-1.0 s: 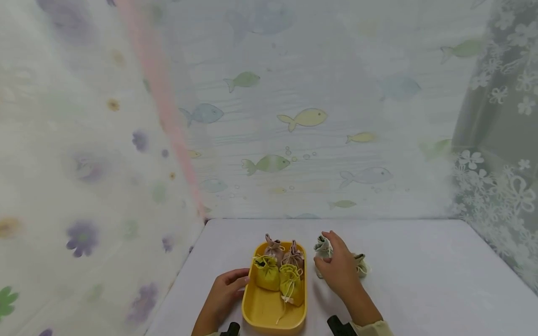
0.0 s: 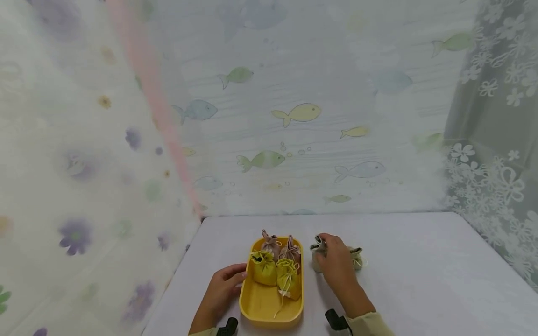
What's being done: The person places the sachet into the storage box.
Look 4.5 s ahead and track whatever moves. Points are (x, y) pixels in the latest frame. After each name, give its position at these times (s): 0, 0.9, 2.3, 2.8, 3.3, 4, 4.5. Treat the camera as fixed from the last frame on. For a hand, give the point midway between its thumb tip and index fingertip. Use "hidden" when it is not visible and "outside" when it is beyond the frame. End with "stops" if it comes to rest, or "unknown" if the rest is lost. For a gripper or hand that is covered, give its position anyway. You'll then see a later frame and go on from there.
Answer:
pale blue-grey drawstring sachet: (318, 255) (318, 260) (304, 261) (298, 263) (284, 276) (267, 291) (265, 295)
left hand: (246, 267) (249, 254) stops
right hand: (316, 244) (318, 241) (302, 244) (297, 247) (282, 258) (265, 275) (262, 281)

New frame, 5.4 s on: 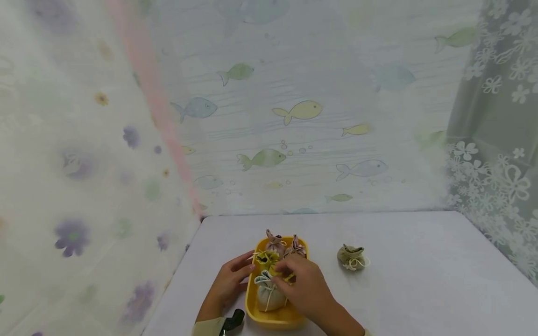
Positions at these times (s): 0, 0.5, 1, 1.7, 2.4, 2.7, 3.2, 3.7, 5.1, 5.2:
khaki green drawstring sachet: (351, 258) (351, 258) (351, 258) (350, 256) (348, 255) (349, 258) (341, 259) (332, 267) (294, 303) (294, 302)
right hand: (272, 275) (308, 256) (341, 242) (347, 246) (349, 244) (347, 242) (339, 242) (329, 246) (283, 287) (283, 287)

